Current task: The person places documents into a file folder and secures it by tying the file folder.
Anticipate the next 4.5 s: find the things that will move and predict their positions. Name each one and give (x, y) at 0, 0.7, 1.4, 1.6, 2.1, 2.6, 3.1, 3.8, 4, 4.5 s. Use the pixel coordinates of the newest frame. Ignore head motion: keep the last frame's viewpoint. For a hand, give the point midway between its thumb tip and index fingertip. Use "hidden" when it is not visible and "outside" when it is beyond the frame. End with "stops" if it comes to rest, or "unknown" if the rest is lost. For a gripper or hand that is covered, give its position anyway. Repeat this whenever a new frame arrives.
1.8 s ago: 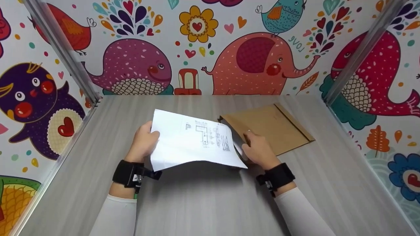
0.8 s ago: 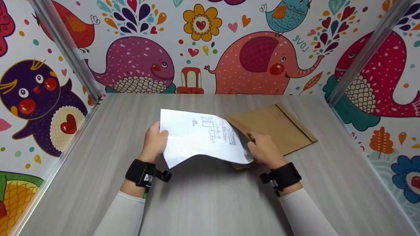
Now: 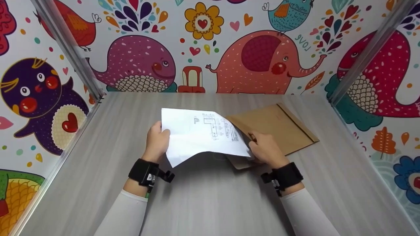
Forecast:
white printed paper sheet: (202, 134) (213, 142) (210, 140) (215, 142) (215, 143) (225, 140) (223, 143) (226, 147) (228, 147) (222, 147)
brown string-tie file envelope: (272, 130) (272, 130) (272, 130) (272, 129) (272, 129) (279, 127) (279, 127) (280, 126) (279, 126) (274, 128)
left hand: (167, 130) (190, 142) (185, 139) (192, 144) (199, 151) (202, 150) (199, 148) (209, 155) (212, 157) (205, 154)
right hand: (250, 139) (252, 141) (251, 140) (251, 140) (254, 138) (263, 136) (261, 135) (265, 134) (264, 134) (258, 136)

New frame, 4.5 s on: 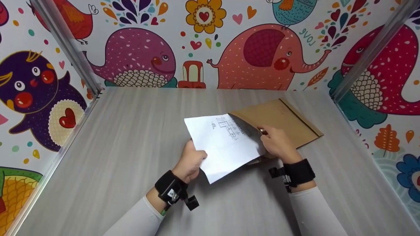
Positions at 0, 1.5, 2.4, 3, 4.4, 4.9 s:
white printed paper sheet: (224, 144) (231, 138) (226, 142) (219, 140) hidden hidden
brown string-tie file envelope: (277, 125) (268, 127) (256, 130) (250, 132) stops
left hand: (206, 151) (226, 142) (227, 146) (226, 151) (223, 153) (221, 158)
right hand: (260, 133) (251, 137) (242, 144) (236, 146) (232, 167) (232, 165)

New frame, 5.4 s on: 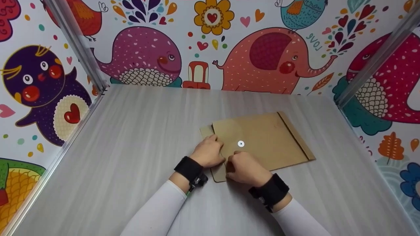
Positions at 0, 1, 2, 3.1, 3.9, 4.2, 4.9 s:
brown string-tie file envelope: (261, 143) (263, 153) (262, 171) (257, 168) (256, 168) (251, 171) (250, 172)
left hand: (223, 155) (226, 162) (227, 154) (218, 147) (224, 146) (220, 146) (225, 151)
right hand: (231, 174) (245, 167) (232, 181) (230, 180) (229, 180) (228, 184) (222, 186)

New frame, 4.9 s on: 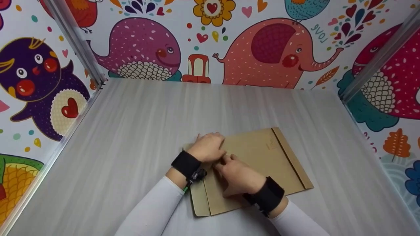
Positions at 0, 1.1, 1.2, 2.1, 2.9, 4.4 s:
brown string-tie file envelope: (250, 168) (249, 168) (249, 168) (250, 168) (249, 168) (258, 161)
left hand: (224, 147) (217, 148) (218, 148) (210, 142) (213, 144) (206, 134)
right hand: (221, 183) (218, 180) (219, 181) (219, 182) (219, 182) (225, 163)

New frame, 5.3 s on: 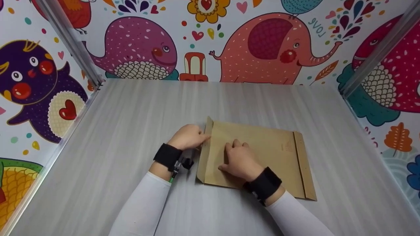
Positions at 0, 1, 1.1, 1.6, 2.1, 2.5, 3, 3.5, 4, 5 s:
left hand: (204, 143) (194, 129) (186, 124) (182, 123) (173, 117) (172, 113) (170, 114) (183, 120) (186, 117) (228, 147)
right hand: (223, 159) (224, 159) (224, 159) (224, 158) (224, 158) (224, 158) (224, 158) (224, 158) (223, 159) (223, 150)

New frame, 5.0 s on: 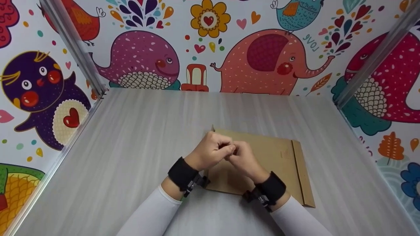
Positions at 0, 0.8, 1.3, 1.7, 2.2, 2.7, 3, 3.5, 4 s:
left hand: (229, 153) (215, 155) (219, 162) (220, 165) (220, 165) (220, 168) (219, 170) (219, 173) (217, 189)
right hand: (224, 157) (244, 156) (249, 154) (255, 147) (242, 151) (243, 159) (244, 159) (243, 159) (245, 153)

